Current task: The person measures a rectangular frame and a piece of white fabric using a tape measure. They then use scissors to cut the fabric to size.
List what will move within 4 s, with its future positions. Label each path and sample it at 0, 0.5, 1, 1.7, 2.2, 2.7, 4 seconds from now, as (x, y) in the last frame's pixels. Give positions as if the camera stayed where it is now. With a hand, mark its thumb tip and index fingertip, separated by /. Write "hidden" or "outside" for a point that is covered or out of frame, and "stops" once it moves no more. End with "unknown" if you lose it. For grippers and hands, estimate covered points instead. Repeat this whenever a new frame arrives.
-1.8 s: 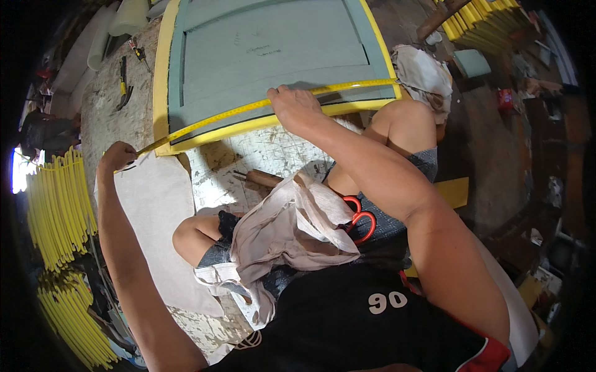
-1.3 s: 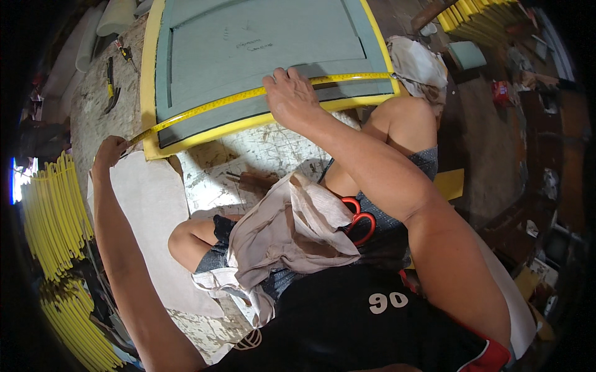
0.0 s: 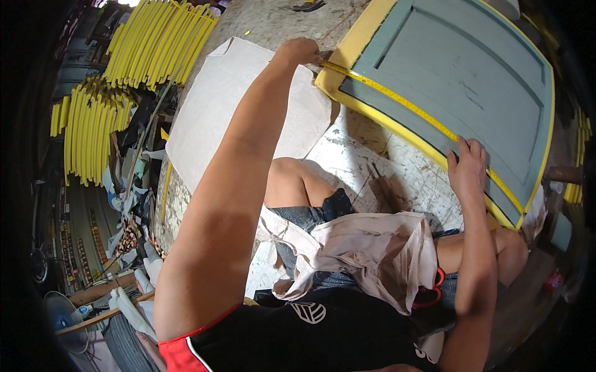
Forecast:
yellow tape measure: (400, 100) (398, 99) (399, 99) (400, 99) (400, 100) (400, 100) (357, 131)
left hand: (319, 60)/(313, 56) (317, 63)/(313, 59) (320, 62)/(318, 57) (320, 63)/(318, 58) (320, 62)/(317, 58) (320, 62)/(317, 57) (313, 134)/(312, 133)

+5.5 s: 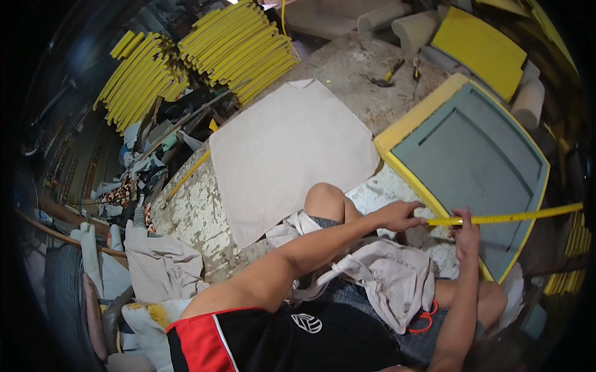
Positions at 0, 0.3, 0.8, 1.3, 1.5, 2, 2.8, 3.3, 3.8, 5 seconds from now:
yellow tape measure: (445, 221) (441, 218) (446, 215) (423, 207) (409, 199) (385, 206) (395, 204) stops
smooth white fabric sheet: (284, 153) (284, 153) (284, 153) (284, 153) (284, 153) (284, 153) (270, 151) (296, 171) stops
frayed white sewn fabric cover: (382, 272) (382, 272) (382, 272) (382, 272) (382, 272) (382, 272) (382, 272) (387, 265) (388, 211) (395, 229)
left hand: (422, 221)/(421, 204) (437, 220)/(429, 201) (434, 223)/(425, 202) (422, 211)/(416, 189) (408, 205)/(404, 186) (396, 190)/(387, 181) (243, 145)/(238, 143) (333, 254)/(339, 233) (306, 171)/(314, 158) (360, 217)/(374, 221)
right hand: (467, 208)/(453, 212) (446, 212)/(437, 217) (437, 216)/(431, 219) (430, 220)/(426, 224) (427, 224)/(426, 225) (425, 227)/(428, 226) (424, 228)/(427, 223) (418, 246)/(419, 241) (448, 209)/(448, 203) (430, 293)/(432, 285)

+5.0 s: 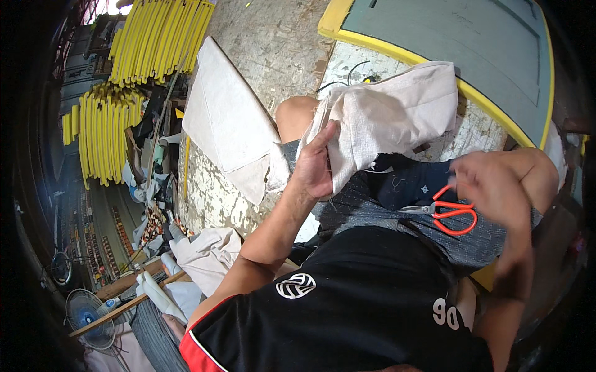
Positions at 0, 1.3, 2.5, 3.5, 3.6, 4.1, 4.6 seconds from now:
frayed white sewn fabric cover: (377, 116) (407, 107) (402, 109) (395, 106) stops
red-handled scissors: (440, 210) (442, 111) (453, 108) (441, 108) (441, 110) (429, 119) (436, 110)
left hand: (330, 121)/(354, 115) (401, 96)/(414, 99) (401, 109)/(409, 107) (400, 114)/(403, 108) (397, 119)/(398, 117) (401, 119)/(404, 117) (402, 129)/(405, 114)
right hand: (461, 184)/(460, 172) (418, 124)/(428, 115) (425, 121)/(436, 104) (419, 121)/(429, 105) (420, 121)/(432, 104) (420, 130)/(431, 108) (420, 122)/(428, 106)

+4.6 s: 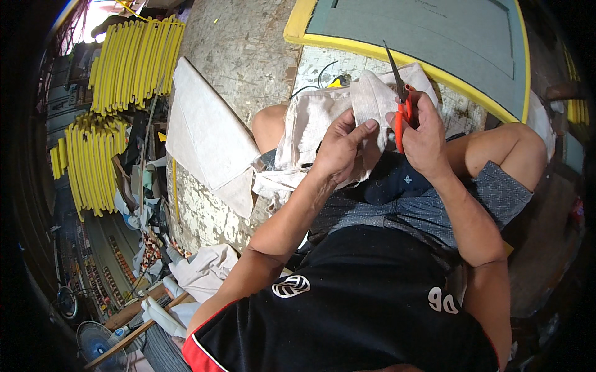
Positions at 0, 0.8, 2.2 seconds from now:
left hand: (374, 124)/(376, 109) (373, 119)/(377, 99) (365, 113)/(369, 105)

